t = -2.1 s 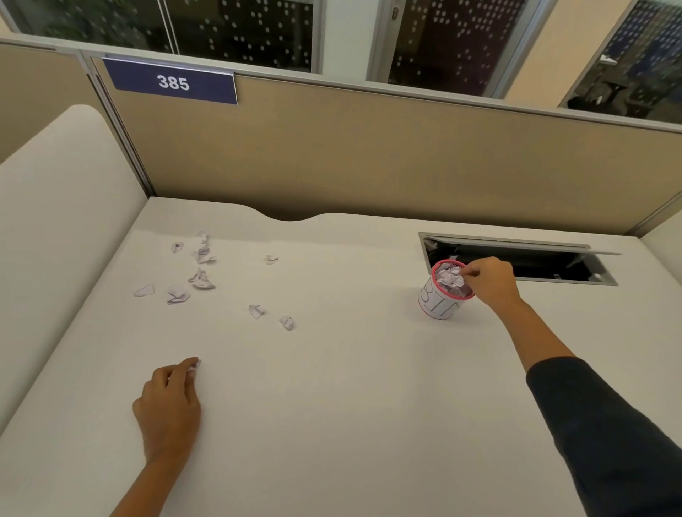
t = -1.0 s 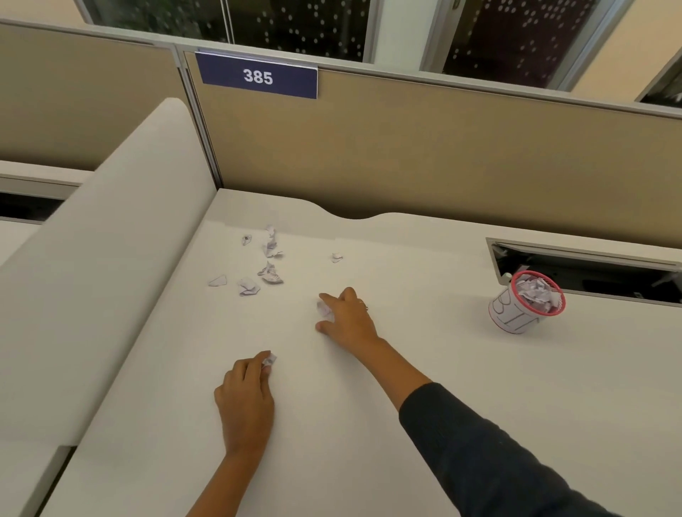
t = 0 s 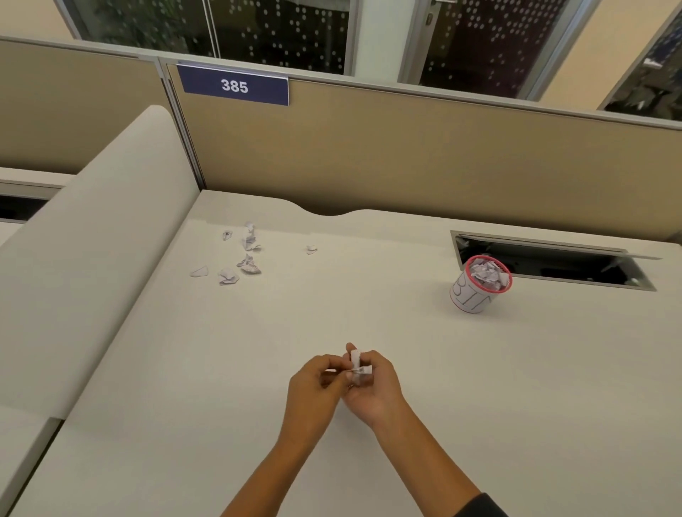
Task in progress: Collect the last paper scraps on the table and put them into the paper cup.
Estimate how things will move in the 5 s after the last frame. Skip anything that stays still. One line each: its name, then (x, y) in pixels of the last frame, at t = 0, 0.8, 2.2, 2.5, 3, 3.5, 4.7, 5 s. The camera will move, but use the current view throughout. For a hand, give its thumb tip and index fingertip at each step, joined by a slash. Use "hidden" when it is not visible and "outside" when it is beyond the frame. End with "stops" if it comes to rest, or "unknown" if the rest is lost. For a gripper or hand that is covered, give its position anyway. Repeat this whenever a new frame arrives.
pair of crumpled paper scraps: (360, 369) (491, 336) (489, 269) hidden hidden hidden hidden hidden
large crumpled paper scrap: (248, 264) (248, 264) (248, 264) (248, 264) (248, 264) (248, 264) (289, 288) (295, 291)
crumpled white paper scrap: (228, 278) (228, 278) (228, 278) (228, 278) (228, 278) (234, 277) (291, 301) (296, 304)
flat white paper scrap: (199, 272) (199, 272) (199, 272) (199, 272) (199, 272) (225, 269) hidden hidden
left hand: (349, 374)/(355, 366) (333, 374)/(330, 355) (335, 364)/(328, 345) (331, 366)/(329, 347) (224, 326)/(188, 302) (224, 279)/(213, 256) (262, 249)/(253, 219) (243, 255)/(251, 250)
right hand: (350, 359)/(342, 349) (488, 296)/(484, 307) (494, 252)/(487, 252) (478, 262)/(467, 260) (331, 310)/(358, 286) (265, 267)/(299, 237) (294, 296)/(288, 298) (301, 304)/(293, 305)

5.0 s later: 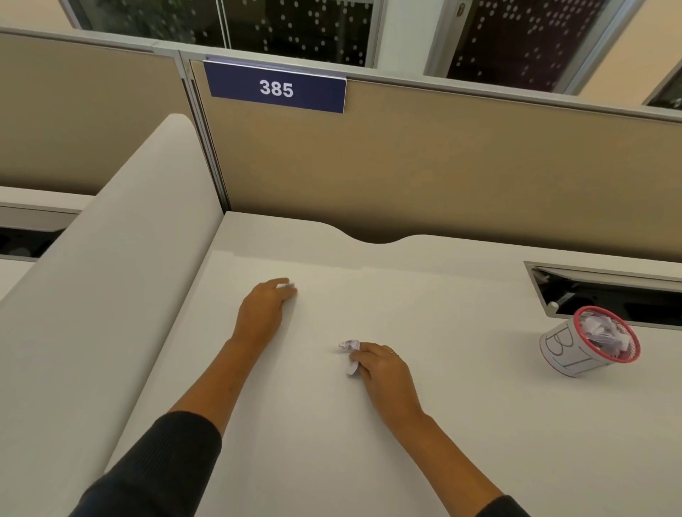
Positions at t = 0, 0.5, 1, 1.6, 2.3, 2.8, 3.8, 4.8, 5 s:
large crumpled paper scrap: (351, 350) (410, 411) (593, 370) (603, 329) hidden hidden hidden hidden hidden
crumpled white paper scrap: (353, 367) (417, 430) (599, 391) hidden hidden hidden hidden hidden hidden
long twisted paper scrap: (286, 286) (330, 386) (398, 436) (403, 445) (404, 446) (406, 445) (549, 463) outside (648, 501)
left hand: (283, 300)/(292, 292) (326, 405)/(345, 398) (392, 444)/(405, 420) (388, 462)/(413, 438) (388, 462)/(413, 438) (390, 461)/(414, 436) (535, 456)/(557, 444) (604, 496)/(629, 496) (588, 474)/(603, 470)
right hand: (361, 369)/(351, 371) (423, 427)/(408, 433) (610, 379)/(593, 365) (614, 345)/(616, 316) (591, 324)/(595, 317) (582, 325)/(583, 319) (592, 459)/(575, 423) (618, 497)/(586, 484) (644, 469)/(621, 459)

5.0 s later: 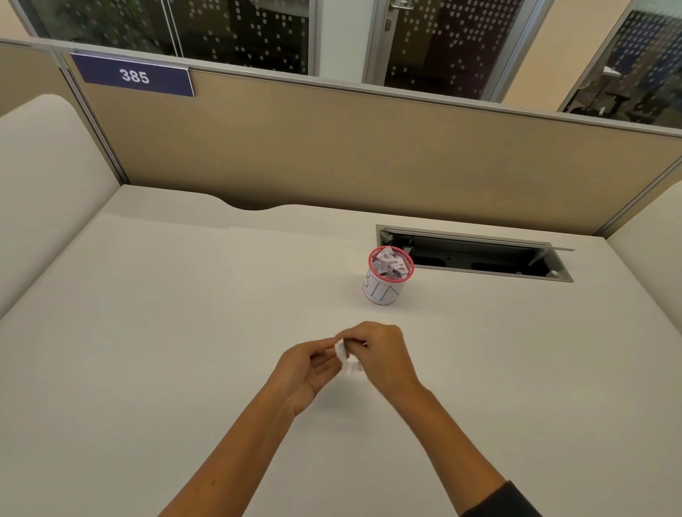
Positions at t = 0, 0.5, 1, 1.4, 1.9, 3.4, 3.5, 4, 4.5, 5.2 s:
long twisted paper scrap: (346, 353) (392, 255) (393, 265) hidden hidden hidden hidden hidden hidden hidden
small folded paper scrap: (355, 366) (301, 378) (301, 378) (301, 378) (301, 378) (342, 335) (384, 273) hidden hidden hidden
left hand: (326, 346)/(338, 344) (262, 362)/(272, 343) (264, 359)/(273, 343) (266, 357)/(273, 343) (266, 357)/(274, 344) (258, 367)/(274, 344) stops
right hand: (354, 335)/(340, 330) (399, 241)/(399, 241) (401, 244)/(395, 235) (394, 271)/(381, 259) (386, 263)/(384, 265) (356, 334)/(347, 326) (386, 282)/(379, 277) (405, 233)/(402, 231) (388, 256)/(395, 248) (384, 264)/(392, 254)

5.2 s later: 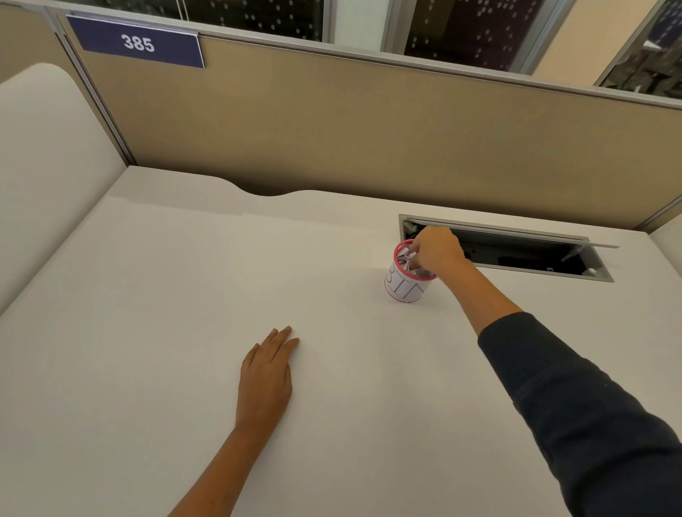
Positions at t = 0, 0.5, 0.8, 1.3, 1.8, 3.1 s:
left hand: (276, 368)/(293, 343) (276, 368)/(293, 343) (276, 367)/(293, 342) (276, 368)/(293, 342) (276, 366)/(292, 342) (175, 424)/(191, 389)
right hand: (412, 261)/(420, 249) (409, 258)/(416, 247) (407, 262)/(410, 253) (404, 266)/(403, 258) (413, 260)/(400, 255) (344, 426)/(354, 394)

